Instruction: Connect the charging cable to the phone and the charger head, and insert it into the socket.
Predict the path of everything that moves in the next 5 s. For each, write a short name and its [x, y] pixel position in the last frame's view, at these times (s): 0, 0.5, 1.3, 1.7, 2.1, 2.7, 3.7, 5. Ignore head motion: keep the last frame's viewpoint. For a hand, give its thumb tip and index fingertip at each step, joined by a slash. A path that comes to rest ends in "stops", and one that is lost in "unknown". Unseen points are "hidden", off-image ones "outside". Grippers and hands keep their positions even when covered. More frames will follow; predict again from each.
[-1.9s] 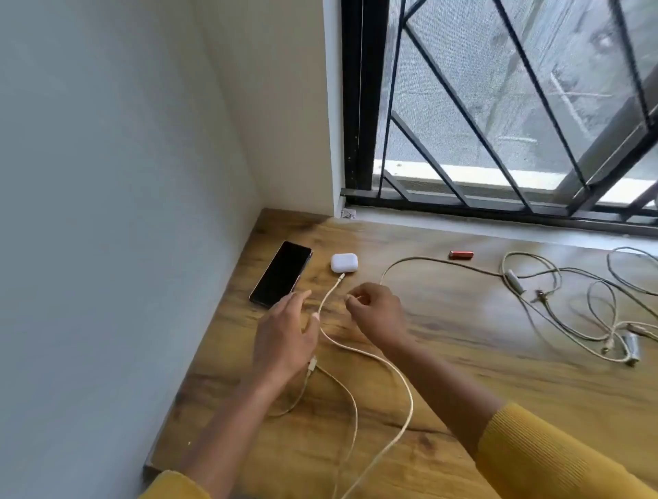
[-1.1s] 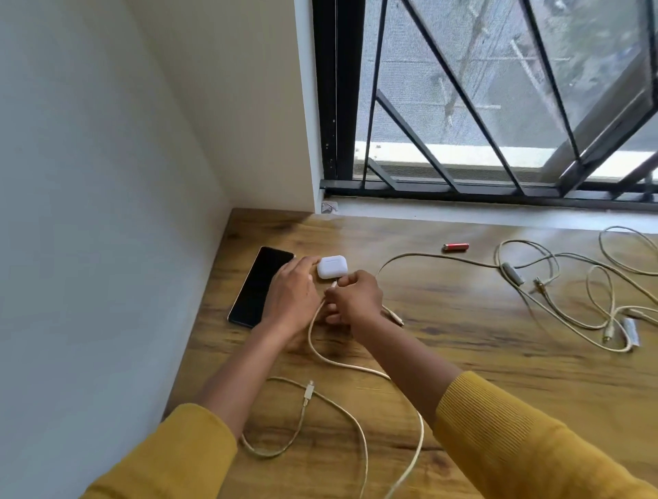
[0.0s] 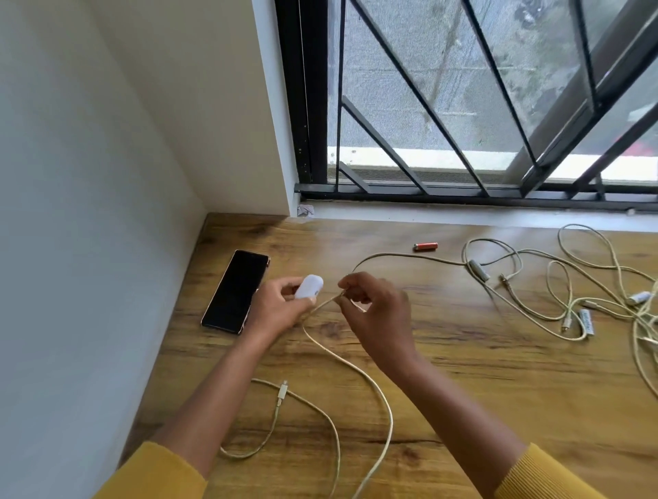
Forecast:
white earbud charging case: [308, 288] [304, 310] [315, 316] [316, 318] [316, 318] [312, 315] [307, 296] [307, 283]
white charging cable: [365, 377] [360, 389] [372, 402] [374, 406] [375, 409] [366, 408] [369, 397] [328, 398]
left hand: [312, 298]/[305, 280] [306, 322]/[301, 308] [321, 327]/[312, 312] [321, 329]/[311, 313] [322, 331]/[310, 313] [320, 328]/[310, 308] [313, 308]/[297, 284] [259, 319]/[220, 288]
right hand: [339, 300]/[341, 285] [348, 304]/[344, 297] [348, 320]/[345, 312] [347, 324]/[345, 315] [348, 325]/[346, 317] [336, 323]/[340, 317] [358, 317]/[344, 303] [297, 374]/[289, 366]

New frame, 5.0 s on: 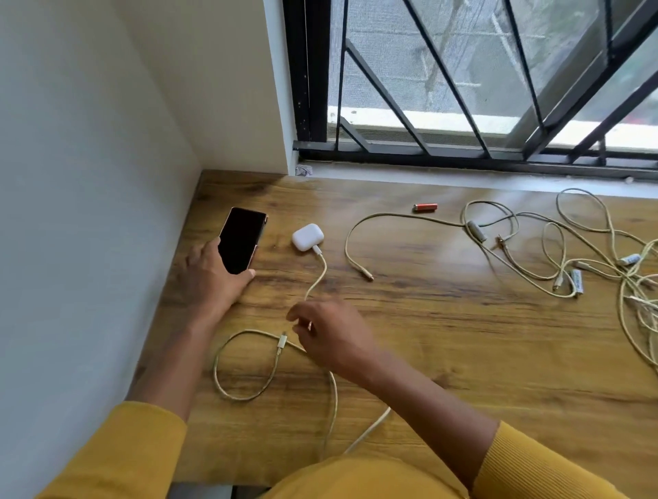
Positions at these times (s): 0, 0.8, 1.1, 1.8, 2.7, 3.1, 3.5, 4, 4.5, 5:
black smartphone: [240, 240] [209, 250] [227, 250] [243, 248] [248, 240] [248, 238] [248, 247] [253, 264] [253, 265] [254, 270]
beige phone charging cable: [293, 345] [229, 350] [277, 341] [294, 355] [302, 352] [304, 349] [305, 350] [299, 347] stops
left hand: [258, 274]/[218, 243] [238, 254]/[228, 252] [238, 256]/[241, 252] [253, 260]/[258, 248] [262, 261]/[244, 240] [265, 262]/[242, 240] [263, 274]/[246, 254] [240, 266]/[248, 263] [240, 268]/[238, 262] [247, 275]/[240, 286]
right hand: [297, 323]/[289, 316] [262, 334]/[273, 332] [263, 308]/[270, 304] [277, 296]/[278, 301] [285, 297]/[286, 297] [286, 300]/[288, 300] [282, 313]/[282, 311] [289, 305]/[289, 312] [286, 296]/[282, 305] [286, 296]/[281, 300]

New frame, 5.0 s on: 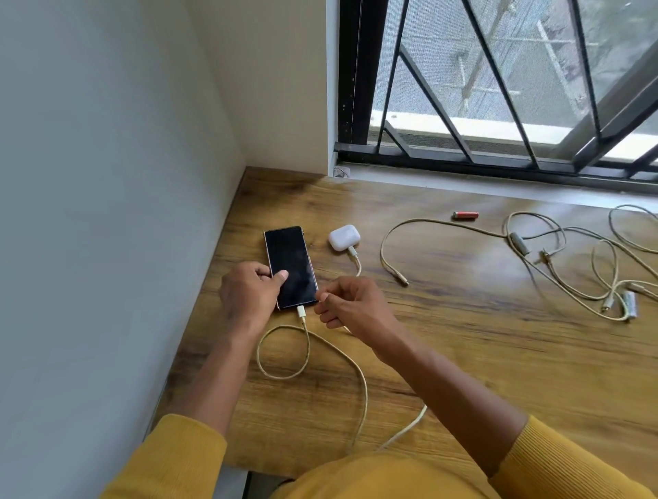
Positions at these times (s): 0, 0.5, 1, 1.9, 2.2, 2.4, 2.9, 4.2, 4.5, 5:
left hand: [285, 271]/[279, 281] [291, 281]/[293, 276] [303, 398]/[305, 377] outside outside [264, 498]/[244, 475] [238, 445]/[219, 441] [223, 443]/[219, 434] [226, 441]/[215, 440] [230, 478]/[210, 471]
right hand: [324, 294]/[318, 298] [333, 310]/[327, 315] [341, 383]/[334, 378] outside outside outside/[267, 486] [238, 436]/[239, 403] [218, 417]/[220, 396] [221, 426]/[220, 399] [250, 465]/[243, 464]

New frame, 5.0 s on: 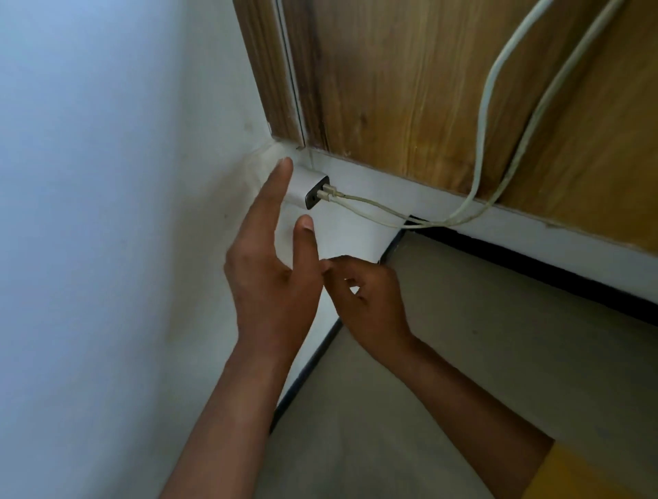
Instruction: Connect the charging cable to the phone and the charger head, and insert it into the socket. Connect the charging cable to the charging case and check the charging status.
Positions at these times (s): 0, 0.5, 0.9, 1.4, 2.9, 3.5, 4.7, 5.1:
beige phone charging cable: [535, 118] [535, 118] [535, 118] [535, 118] [535, 118] [547, 133] hidden hidden
left hand: [300, 219]/[278, 171] outside unknown
right hand: [328, 263]/[313, 272] outside unknown

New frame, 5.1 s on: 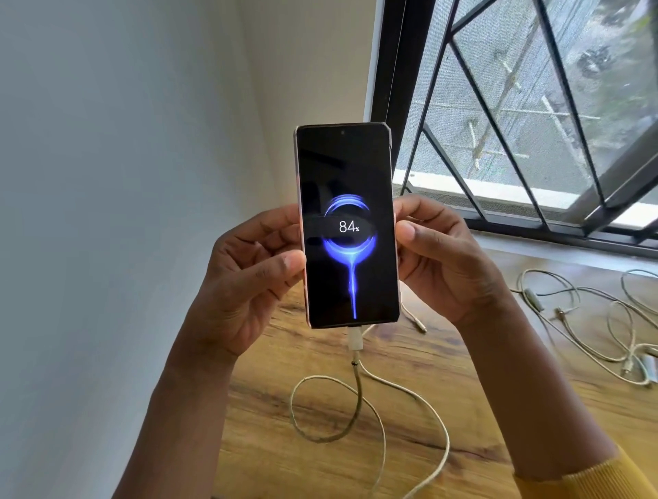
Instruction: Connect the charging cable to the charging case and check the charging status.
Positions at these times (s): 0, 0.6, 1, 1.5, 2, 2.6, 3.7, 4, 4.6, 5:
black smartphone: [347, 225] [324, 253] [309, 287] [306, 305] [310, 302] [322, 323] stops
white earbud charging case: [366, 281] [366, 281] [366, 281] [366, 281] [366, 281] [366, 282] [371, 274] [373, 261] [423, 224] [438, 209]
white charging cable: [423, 400] [423, 400] [423, 400] [423, 400] [423, 400] [411, 386] [423, 384] [422, 373] [487, 373] [515, 372]
left hand: [302, 248]/[309, 207] [294, 276]/[297, 241] [289, 305]/[290, 282] [289, 320]/[290, 305] [285, 316]/[290, 308] [357, 292]/[351, 270] [365, 292]/[361, 254] [367, 286]/[363, 239] [412, 265]/[399, 191] [438, 249]/[418, 172]
right hand: [399, 229]/[386, 219] [360, 253]/[349, 245] [337, 287]/[332, 288] [333, 309]/[326, 309] [336, 312]/[336, 320] [385, 288]/[381, 267] [387, 290]/[380, 261] [391, 282]/[387, 246] [461, 259]/[441, 200] [481, 244]/[459, 176]

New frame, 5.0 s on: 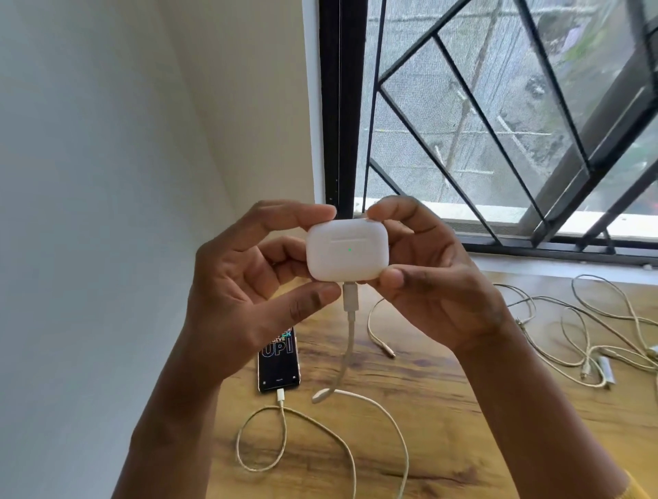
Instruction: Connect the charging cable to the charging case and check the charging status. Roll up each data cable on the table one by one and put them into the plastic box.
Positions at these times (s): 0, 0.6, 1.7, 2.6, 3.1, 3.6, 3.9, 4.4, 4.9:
white earbud charging case: [347, 250] [348, 242] [329, 282] [328, 317] stops
white charging cable: [375, 403] [376, 407] [364, 391] [362, 399] [381, 408] stops
left hand: [343, 288]/[324, 220] [341, 267]/[322, 202] [329, 303]/[322, 268] [324, 329]/[323, 308] [354, 328]/[361, 315] [401, 359]/[409, 352] [468, 372]/[474, 374] [587, 404]/[598, 402] [615, 397]/[625, 397]
right hand: [379, 280]/[361, 220] [380, 273]/[362, 206] [344, 298]/[339, 269] [338, 325]/[336, 304] [365, 323]/[363, 309] [432, 362]/[431, 353] [501, 382]/[498, 372] [625, 405]/[616, 396] outside

